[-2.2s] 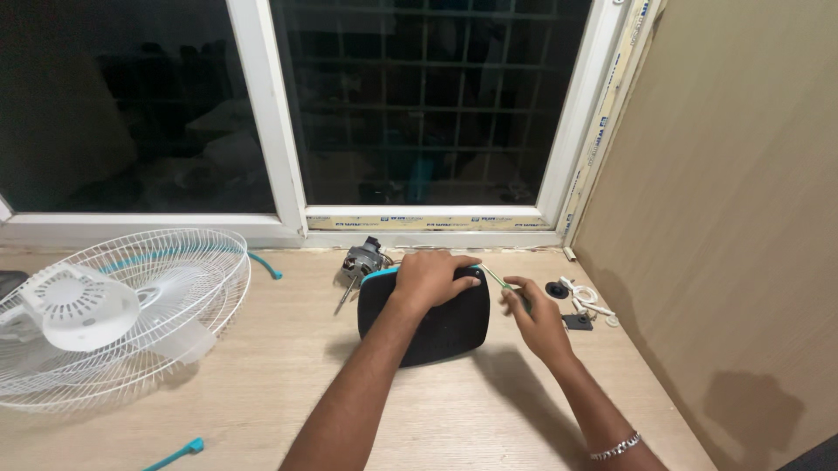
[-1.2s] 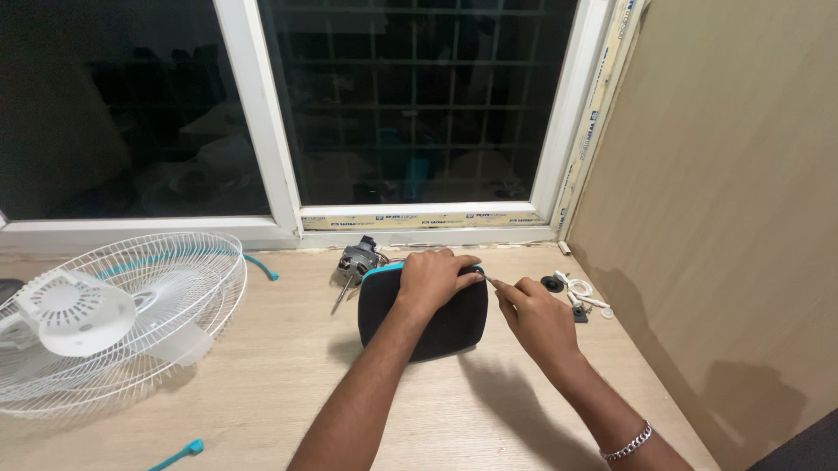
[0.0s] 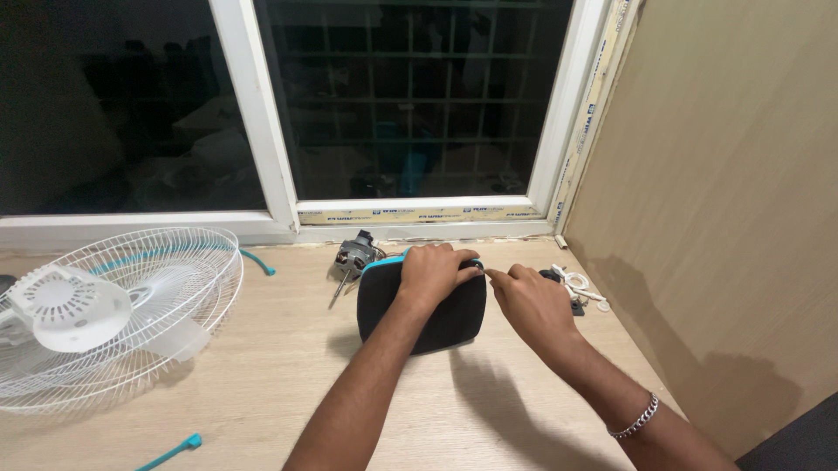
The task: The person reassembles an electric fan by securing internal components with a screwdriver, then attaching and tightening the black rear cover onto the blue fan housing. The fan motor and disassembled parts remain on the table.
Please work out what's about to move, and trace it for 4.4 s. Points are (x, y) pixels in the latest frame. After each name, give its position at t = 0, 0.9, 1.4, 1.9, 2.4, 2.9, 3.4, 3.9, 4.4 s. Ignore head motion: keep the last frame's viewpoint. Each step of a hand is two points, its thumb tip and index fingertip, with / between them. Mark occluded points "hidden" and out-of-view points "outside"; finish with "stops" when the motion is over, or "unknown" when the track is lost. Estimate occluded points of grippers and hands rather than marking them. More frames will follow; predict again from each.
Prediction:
right hand: (496, 284)/(490, 273) (498, 286)/(497, 278) (489, 277)/(494, 279) (495, 274)/(482, 277) (491, 276)/(500, 281) (499, 278)/(500, 277) (497, 274)/(497, 277) (483, 265)/(499, 265) (490, 268)/(491, 269)

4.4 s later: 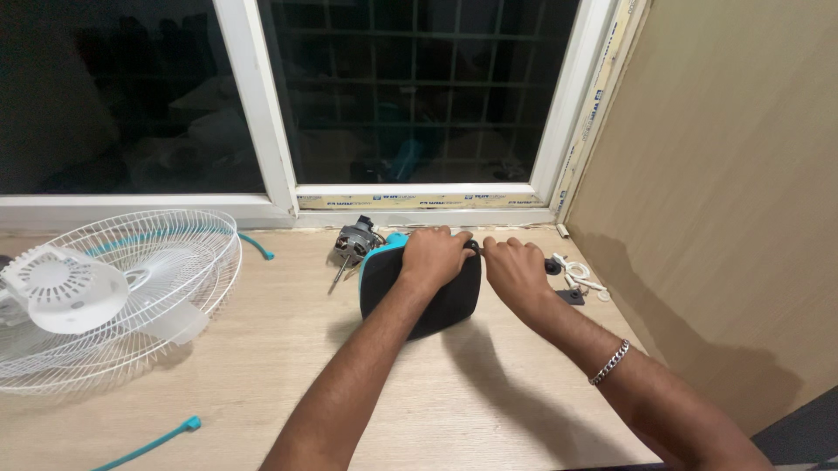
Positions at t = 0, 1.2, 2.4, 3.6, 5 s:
teal fan base with black cover: (420, 288) (419, 287) (422, 282) (426, 280) (433, 236)
green-handled screwdriver: (483, 251) hidden (510, 272) (551, 295) (477, 270)
left hand: (472, 255)/(465, 236) (471, 253)/(465, 235) (476, 254)/(473, 238) (354, 232)/(348, 225) (409, 270)/(412, 267)
right hand: (492, 255)/(494, 256) (488, 256)/(489, 256) (495, 247)/(494, 257) (543, 310)/(549, 307) (461, 272)/(455, 272)

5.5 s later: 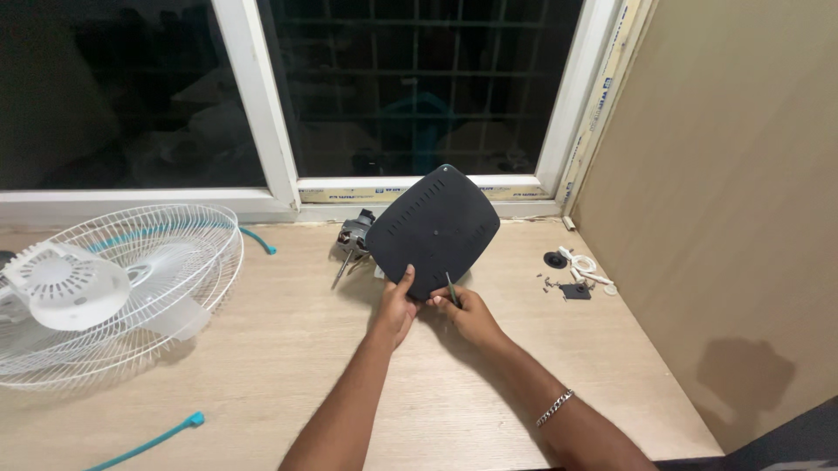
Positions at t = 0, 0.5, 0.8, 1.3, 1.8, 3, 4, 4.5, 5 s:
teal fan base with black cover: (433, 233) (444, 238) (445, 238) (427, 226) (395, 224) (424, 227) (427, 228) (426, 227) (437, 232)
green-handled screwdriver: (453, 293) (452, 297) (450, 297) (456, 294) (476, 278) (470, 283) (455, 289) (447, 289) (448, 294)
left hand: (407, 268)/(406, 256) (419, 273)/(410, 259) (418, 273)/(410, 259) (405, 266)/(409, 255) (403, 266)/(413, 263) (430, 281)/(436, 276) (433, 287)/(437, 279) (434, 285)/(440, 286) (437, 292)/(437, 280)
right hand: (437, 299)/(431, 298) (437, 299)/(433, 300) (434, 299)/(439, 302) (460, 288)/(454, 266) (465, 281)/(459, 272) (454, 290)/(453, 284) (443, 296)/(447, 277) (444, 297)/(451, 276) (451, 296)/(450, 274)

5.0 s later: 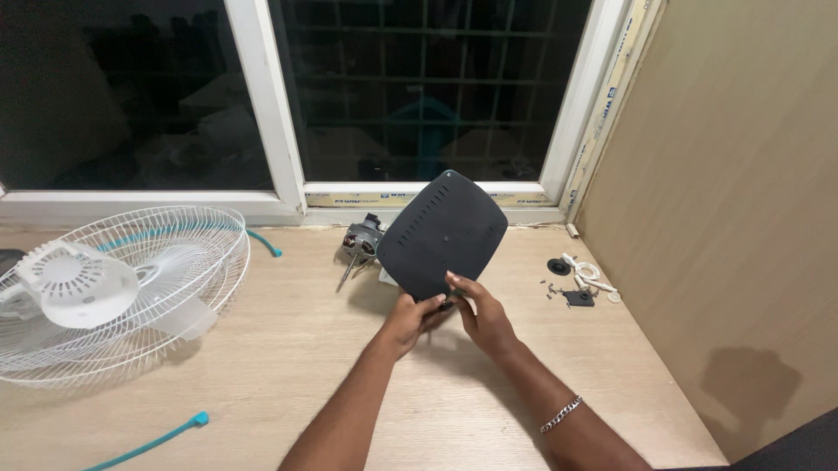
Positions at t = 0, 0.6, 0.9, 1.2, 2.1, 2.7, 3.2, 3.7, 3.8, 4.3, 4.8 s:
green-handled screwdriver: (453, 298) (443, 305) (443, 302) (440, 301) (456, 293) (455, 294) (458, 293) (434, 303) stops
left hand: (442, 296)/(443, 285) (438, 284)/(436, 279) (433, 285)/(423, 272) stops
right hand: (456, 300)/(456, 279) (450, 309)/(445, 294) (450, 312)/(443, 299) (450, 307)/(449, 290) (463, 295)/(460, 277) (458, 298)/(461, 280) (457, 298)/(464, 282) (446, 306)/(443, 299) stops

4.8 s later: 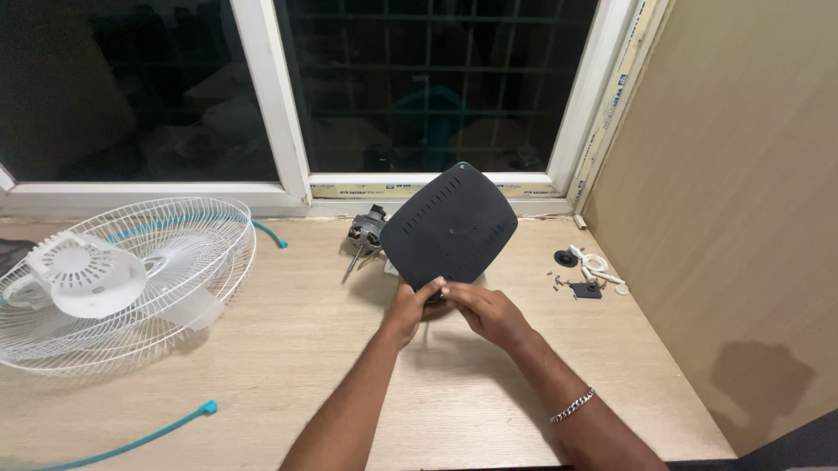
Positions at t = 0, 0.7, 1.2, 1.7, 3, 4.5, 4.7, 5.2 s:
teal fan base with black cover: (449, 229) (443, 228) (427, 226) (449, 239) stops
green-handled screwdriver: (440, 297) (439, 296) (452, 294) (462, 310) (465, 316) (451, 308) stops
left hand: (439, 278)/(426, 265) (437, 274)/(433, 268) (426, 271)/(418, 261) (439, 284)/(416, 261) (439, 285)/(415, 259) (440, 285)/(411, 253) stops
right hand: (450, 305)/(447, 292) (453, 307)/(447, 296) (455, 301)/(466, 296) (462, 312)/(464, 306) (459, 320)/(455, 307) (450, 312)/(443, 322) (453, 313)/(452, 315) (454, 311)/(457, 314)

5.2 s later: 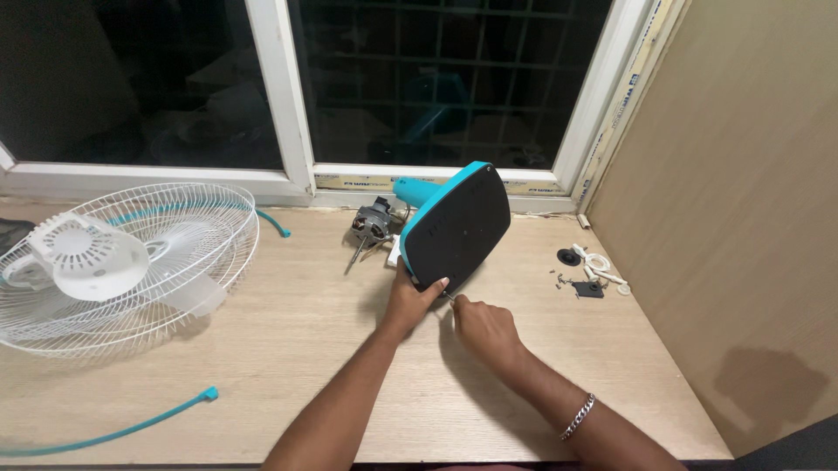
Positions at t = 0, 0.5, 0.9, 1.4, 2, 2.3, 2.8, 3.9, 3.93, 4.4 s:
teal fan base with black cover: (454, 229) (452, 226) (451, 229) (455, 229) (465, 233) (468, 237) (461, 233) (473, 236) stops
green-handled screwdriver: (453, 300) (456, 303) (455, 297) (455, 300) (469, 329) (473, 328) (453, 302) (455, 313) (456, 315) (469, 333)
left hand: (445, 281)/(415, 248) (444, 280)/(413, 251) (445, 279)/(418, 254) (449, 281)/(420, 255) (449, 284)/(421, 256) (452, 285)/(425, 260) (449, 283)/(421, 254) (450, 284)/(425, 265) (450, 284)/(426, 263) (447, 286)/(423, 258)

